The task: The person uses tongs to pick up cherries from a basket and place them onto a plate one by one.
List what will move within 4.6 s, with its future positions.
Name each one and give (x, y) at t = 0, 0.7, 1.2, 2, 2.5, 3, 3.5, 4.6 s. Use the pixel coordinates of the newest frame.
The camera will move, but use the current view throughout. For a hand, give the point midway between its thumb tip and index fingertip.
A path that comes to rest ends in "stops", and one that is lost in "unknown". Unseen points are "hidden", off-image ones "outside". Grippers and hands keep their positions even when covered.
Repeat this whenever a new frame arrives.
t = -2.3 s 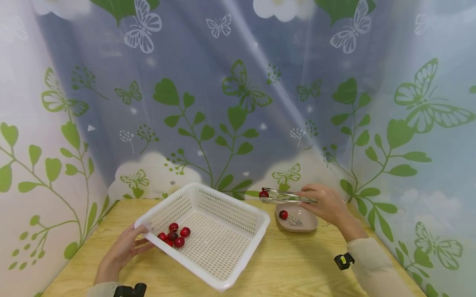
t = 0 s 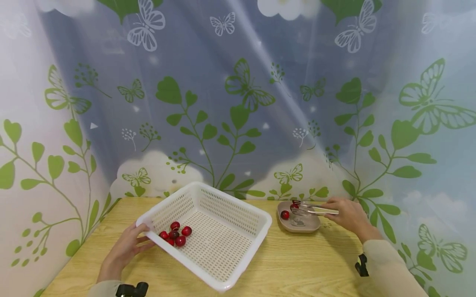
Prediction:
metal tongs: (314, 210) (313, 212) (311, 205) (288, 198) (264, 199) (238, 198) (222, 200) (195, 205)
right hand: (319, 207) (317, 210) (316, 205) (292, 197) (272, 196) (247, 195) (233, 194) (208, 199)

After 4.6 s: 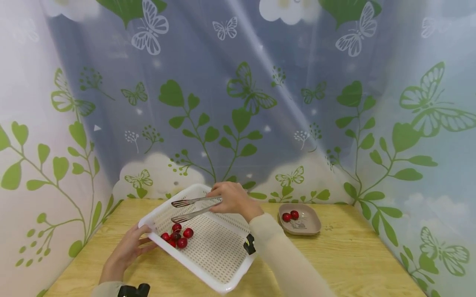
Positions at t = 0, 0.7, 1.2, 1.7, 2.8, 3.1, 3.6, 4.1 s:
metal tongs: (197, 206) (191, 213) (192, 214) (193, 215) (197, 220) stops
right hand: (210, 201) (204, 208) (205, 209) (205, 210) stops

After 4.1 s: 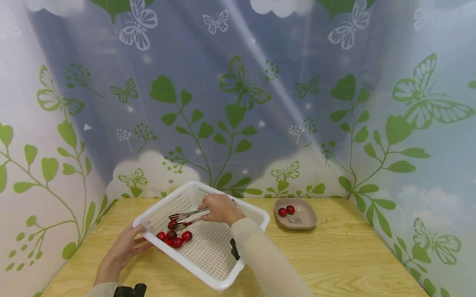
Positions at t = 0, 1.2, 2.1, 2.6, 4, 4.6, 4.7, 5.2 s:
metal tongs: (191, 217) (187, 198) (212, 197) (227, 194) (276, 190) (297, 193) (298, 194) (307, 198)
red cherry: (173, 224) (165, 203) (187, 201) (201, 197) (250, 189) (272, 192) (274, 194) (283, 196)
right hand: (202, 211) (201, 193) (224, 193) (237, 191) (284, 189) (303, 192) (305, 193) (312, 198)

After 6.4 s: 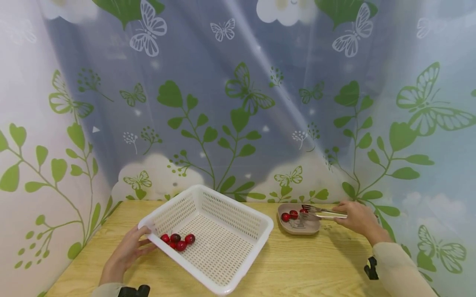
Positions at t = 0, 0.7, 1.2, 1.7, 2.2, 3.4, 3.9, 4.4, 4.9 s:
metal tongs: (324, 213) (322, 210) (308, 200) (291, 196) (276, 197) (241, 202) (233, 206) (228, 210) (218, 215)
right hand: (328, 213) (325, 210) (311, 200) (294, 195) (281, 196) (250, 198) (241, 201) (237, 205) (228, 208)

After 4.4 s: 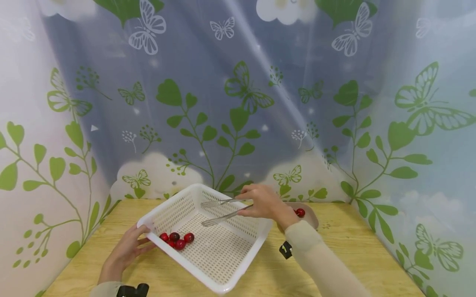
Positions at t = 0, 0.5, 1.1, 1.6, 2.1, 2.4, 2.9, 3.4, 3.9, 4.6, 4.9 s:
metal tongs: (227, 209) (217, 214) (210, 217) (203, 215) (200, 216) (200, 219) (198, 221) (197, 222) (196, 221) (201, 204) (205, 201)
red cherry: (189, 238) (189, 238) (189, 238) (189, 238) (189, 238) (189, 238) (189, 238) (189, 238) (182, 235) (182, 212) (186, 208)
right hand: (236, 204) (227, 207) (221, 209) (215, 205) (212, 208) (211, 210) (209, 213) (208, 215) (208, 213) (212, 199) (218, 195)

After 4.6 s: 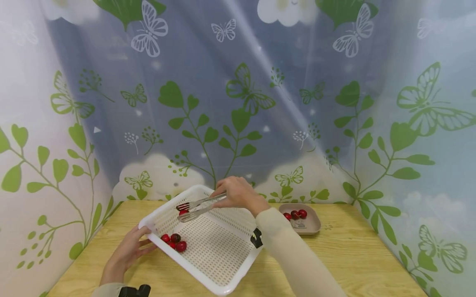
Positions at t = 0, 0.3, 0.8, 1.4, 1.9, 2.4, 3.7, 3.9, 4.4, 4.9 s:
metal tongs: (202, 205) (207, 202) (221, 202) (240, 200) (255, 200) (273, 199) (309, 208) (311, 211) (314, 217) (313, 220)
red cherry: (184, 213) (187, 209) (200, 208) (216, 205) (232, 202) (249, 202) (288, 207) (290, 210) (294, 218) (295, 220)
right hand: (214, 200) (219, 196) (232, 197) (249, 197) (263, 196) (280, 198) (314, 206) (316, 209) (318, 213) (317, 217)

